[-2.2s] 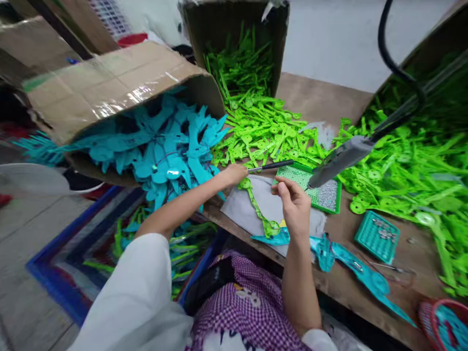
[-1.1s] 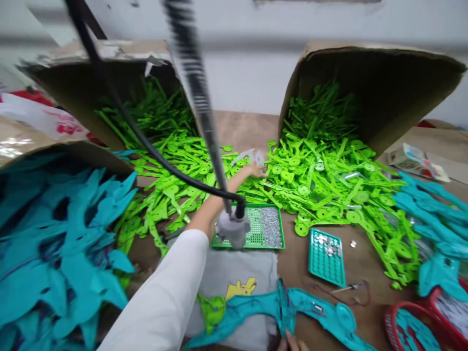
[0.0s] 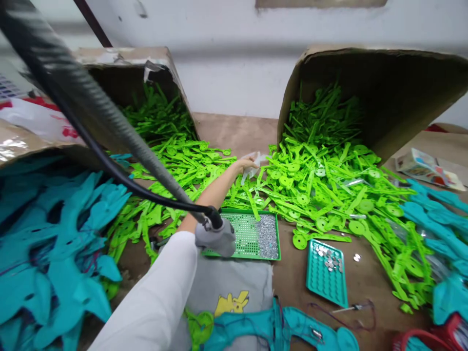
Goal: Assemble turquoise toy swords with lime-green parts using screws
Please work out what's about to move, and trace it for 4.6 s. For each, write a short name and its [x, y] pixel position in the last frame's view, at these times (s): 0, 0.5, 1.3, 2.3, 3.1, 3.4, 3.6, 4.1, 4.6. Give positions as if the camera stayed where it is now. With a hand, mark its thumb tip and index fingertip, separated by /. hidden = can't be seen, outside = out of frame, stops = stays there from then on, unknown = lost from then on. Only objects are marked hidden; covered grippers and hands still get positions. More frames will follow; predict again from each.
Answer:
clear plastic blade insert: [252, 168] [172, 196] outside outside outside outside outside outside outside
left hand: [258, 168]/[257, 162] [185, 199]/[186, 184] [146, 342]/[150, 316] outside/[175, 345] [163, 324]/[162, 302] [169, 326]/[167, 299] [173, 325]/[169, 299] [178, 315]/[168, 299] [177, 323]/[168, 305]

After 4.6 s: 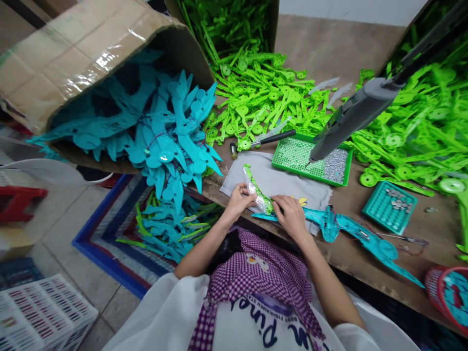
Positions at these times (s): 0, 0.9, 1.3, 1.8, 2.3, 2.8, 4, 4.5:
left hand: [259, 194]/[249, 185] [256, 201]/[252, 184] [254, 197]/[251, 185] [254, 196]/[248, 182] [238, 192]/[237, 188] [240, 194]/[244, 190] [280, 112]/[278, 107] [257, 111]/[258, 117]
right hand: [274, 204]/[271, 198] [272, 206]/[268, 200] [248, 176]/[242, 170] [252, 171]/[247, 159] [256, 125]/[249, 120] [268, 112]/[266, 111] [276, 156]/[271, 146] [284, 176]/[278, 167]

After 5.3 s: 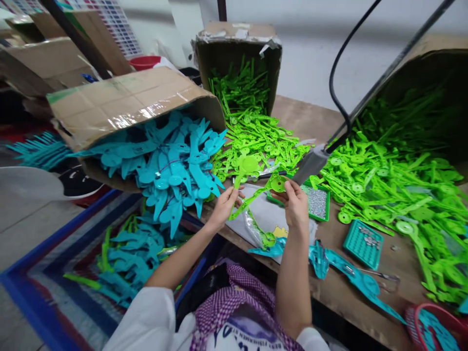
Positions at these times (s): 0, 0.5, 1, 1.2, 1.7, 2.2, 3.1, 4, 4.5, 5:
lime-green curved cover half: [262, 191] [282, 207] [261, 240] [258, 238] [265, 224] [257, 223] [257, 225] [261, 231] [257, 226] [259, 227]
lime-green part with round disc: [246, 166] [286, 164] hidden hidden hidden hidden hidden hidden hidden hidden
grey electric screwdriver: [309, 167] [309, 167] [309, 167] [309, 167] [309, 167] [309, 167] [309, 167] [309, 167] [309, 167] [308, 183]
left hand: [240, 190]/[244, 190] [260, 178]/[265, 173] [256, 227]/[251, 211] [254, 228]/[247, 212] [239, 224]/[243, 213] [248, 216]/[252, 207] [251, 217]/[253, 211] stops
right hand: [287, 185]/[285, 181] [306, 212]/[306, 211] [288, 282]/[278, 271] [278, 280]/[270, 262] [279, 255]/[272, 240] [272, 249]/[263, 236] [264, 260]/[261, 238] [252, 209]/[244, 201] [277, 260]/[265, 243] [323, 187]/[327, 179]

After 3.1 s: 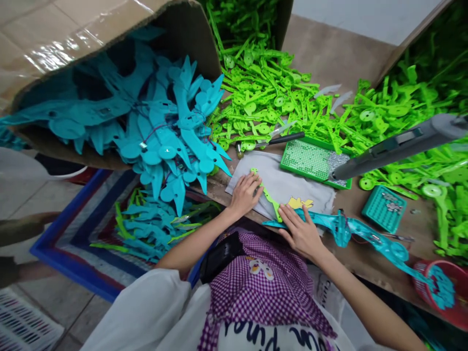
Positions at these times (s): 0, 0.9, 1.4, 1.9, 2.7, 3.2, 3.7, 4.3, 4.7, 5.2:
grey electric screwdriver: [399, 145] [399, 145] [399, 145] [384, 148] [319, 120] [319, 127] [315, 132] [266, 138] [265, 142] [329, 128]
right hand: [280, 231]/[276, 212] [263, 181]/[252, 172] [294, 231]/[280, 216] [377, 152]/[379, 139] [309, 112]/[302, 121] [312, 115]/[303, 124] [304, 123]/[286, 131] [249, 137]/[250, 143] [251, 143]/[251, 146] [320, 120]/[311, 128]

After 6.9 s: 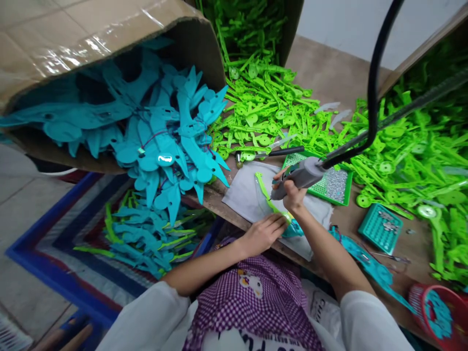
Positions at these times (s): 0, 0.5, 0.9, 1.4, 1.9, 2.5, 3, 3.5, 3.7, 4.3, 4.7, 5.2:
turquoise toy body: [336, 238] [336, 238] [336, 238] [320, 245] [333, 249] [324, 238] stops
clear plastic blade insert: [261, 197] [261, 197] [261, 197] [245, 193] hidden hidden hidden hidden hidden hidden hidden hidden
lime-green curved cover half: [269, 202] [269, 202] [269, 202] [259, 205] [262, 204] [257, 195] stops
grey electric screwdriver: [298, 177] [290, 184] [357, 201] [362, 221] [399, 250] [383, 243] [370, 191] [340, 149] [339, 151] [369, 153] [343, 151] [344, 151]
left hand: [282, 236]/[289, 225] [279, 236]/[287, 226] [270, 236]/[277, 221] [266, 234]/[271, 209] [269, 234]/[272, 206] [279, 212]/[276, 206] stops
right hand: [283, 181]/[277, 184] [281, 188]/[277, 183] [356, 201]/[331, 190] [359, 230]/[339, 215] [405, 277]/[375, 249] [389, 271]/[370, 255] [361, 209]/[350, 202] [335, 148]/[323, 152] [333, 148]/[323, 152] [361, 155]/[340, 151] [336, 150]/[324, 153] [341, 150]/[326, 151]

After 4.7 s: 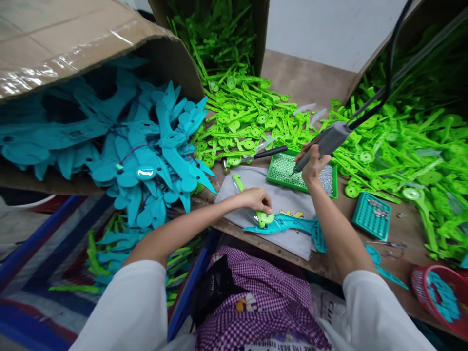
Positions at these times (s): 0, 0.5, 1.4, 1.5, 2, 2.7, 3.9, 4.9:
turquoise toy body: [317, 234] [317, 234] [317, 234] [317, 234] [317, 234] [317, 234] [290, 214] [290, 217]
lime-green curved cover half: [249, 199] [249, 199] [249, 199] [249, 199] [249, 199] [249, 199] [219, 191] [221, 195]
grey electric screwdriver: [322, 146] [324, 145] [289, 202] [276, 207] [282, 212] [357, 195] [368, 139] [368, 139]
right hand: [314, 144]/[304, 149] [317, 143]/[306, 147] [274, 217]/[259, 208] [260, 220]/[257, 214] [270, 221]/[261, 212] [328, 201]/[312, 193] [294, 222]/[294, 214] [301, 201]/[299, 205]

